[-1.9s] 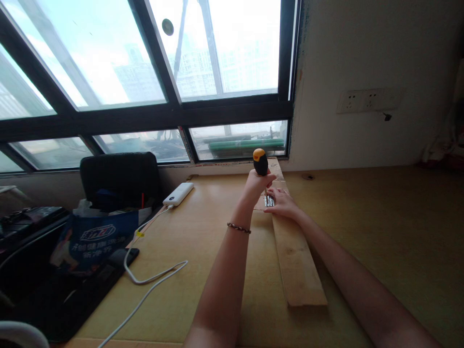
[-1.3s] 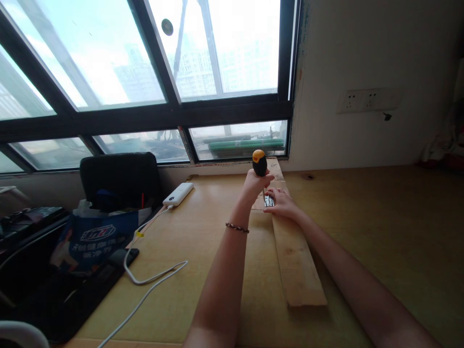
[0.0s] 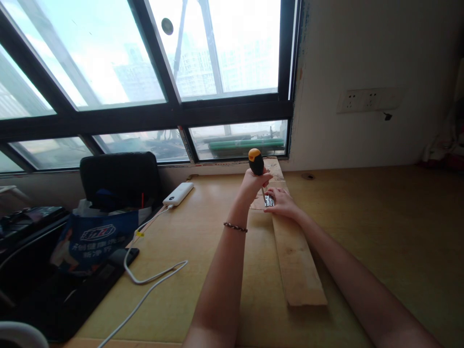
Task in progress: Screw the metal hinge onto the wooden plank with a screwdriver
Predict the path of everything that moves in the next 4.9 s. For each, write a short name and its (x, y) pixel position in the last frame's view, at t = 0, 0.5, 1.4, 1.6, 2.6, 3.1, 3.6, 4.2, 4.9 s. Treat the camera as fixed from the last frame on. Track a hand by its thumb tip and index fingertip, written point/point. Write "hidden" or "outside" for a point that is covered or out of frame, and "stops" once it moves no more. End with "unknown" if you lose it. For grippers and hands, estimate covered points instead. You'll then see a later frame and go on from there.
left hand: (272, 176)/(265, 178) (271, 176)/(262, 178) (266, 171)/(256, 173) (268, 173)/(258, 175) (268, 165)/(264, 173) (270, 168)/(264, 175) (270, 170)/(264, 176) (274, 172)/(266, 172) (273, 173)/(264, 173)

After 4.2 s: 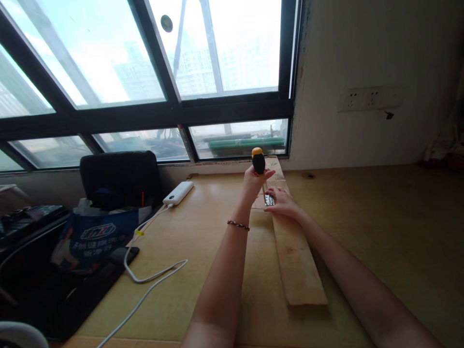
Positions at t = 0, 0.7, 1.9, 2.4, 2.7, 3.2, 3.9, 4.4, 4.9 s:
black and yellow screwdriver: (260, 167) (259, 166) (258, 168) (258, 170) (256, 171) (254, 168) (255, 167) (252, 168) (239, 165)
left hand: (275, 171)/(267, 171) (273, 172)/(264, 172) (271, 180)/(264, 171) (269, 180)/(264, 175) (269, 179)/(263, 175) (269, 170)/(260, 171) (267, 174)/(257, 170) (259, 176)/(261, 172) (246, 171)/(244, 165)

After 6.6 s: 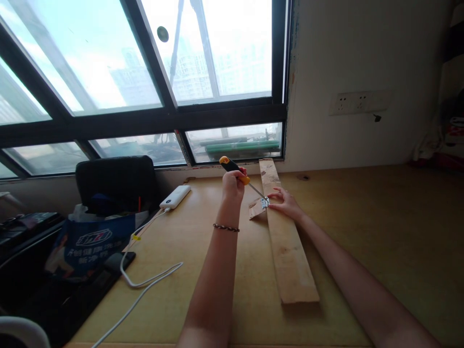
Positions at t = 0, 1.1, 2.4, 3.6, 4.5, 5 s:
black and yellow screwdriver: (239, 173) (241, 172) (251, 169) (258, 171) (269, 172) (267, 172)
left hand: (244, 176)/(240, 171) (248, 176)/(245, 171) (264, 173)/(255, 165) (271, 175)/(265, 172) (281, 180)/(272, 176) (277, 180)/(269, 169)

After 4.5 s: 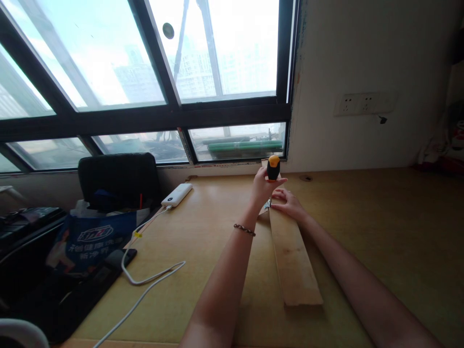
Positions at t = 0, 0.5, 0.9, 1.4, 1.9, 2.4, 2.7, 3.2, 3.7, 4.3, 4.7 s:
black and yellow screwdriver: (273, 172) (271, 171) (271, 169) (259, 169) stops
left hand: (285, 180)/(276, 176) (281, 180)/(273, 169) (277, 179)/(275, 166) (264, 175)/(262, 167) stops

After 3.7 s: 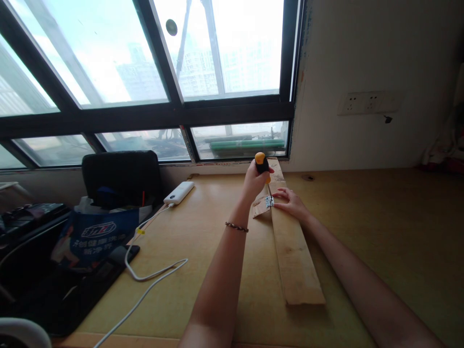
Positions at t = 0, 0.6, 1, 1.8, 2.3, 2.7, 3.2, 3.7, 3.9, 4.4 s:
black and yellow screwdriver: (263, 168) (263, 167) (263, 168) (262, 169) (270, 168) (262, 170) (264, 172) (285, 198) (274, 242) (261, 254)
left hand: (268, 175)/(267, 166) (268, 174)/(266, 165) (268, 175)/(267, 166) (277, 170)/(264, 168) (278, 173)/(269, 165) (276, 170)/(263, 167) (278, 173)/(269, 174) (289, 199)/(290, 194) (280, 240)/(288, 242) (270, 253)/(277, 250)

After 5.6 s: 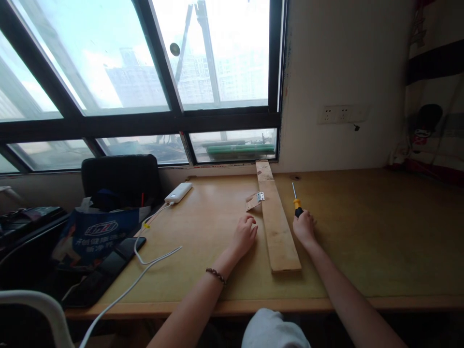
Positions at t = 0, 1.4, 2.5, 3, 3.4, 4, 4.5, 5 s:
small wood piece with metal hinge: (254, 201) (254, 201) (251, 199) (251, 199) (251, 199) (250, 198) (250, 197) (255, 192)
left hand: (255, 227)/(258, 225) (256, 224)/(256, 222) (254, 205)/(252, 201) (252, 203)/(253, 200) stops
right hand: (298, 217)/(301, 213) (294, 214)/(298, 208) (269, 204)/(263, 196) (269, 205)/(262, 196) (265, 205)/(258, 198) (263, 202)/(257, 196) (270, 203)/(262, 191) (287, 202)/(283, 196)

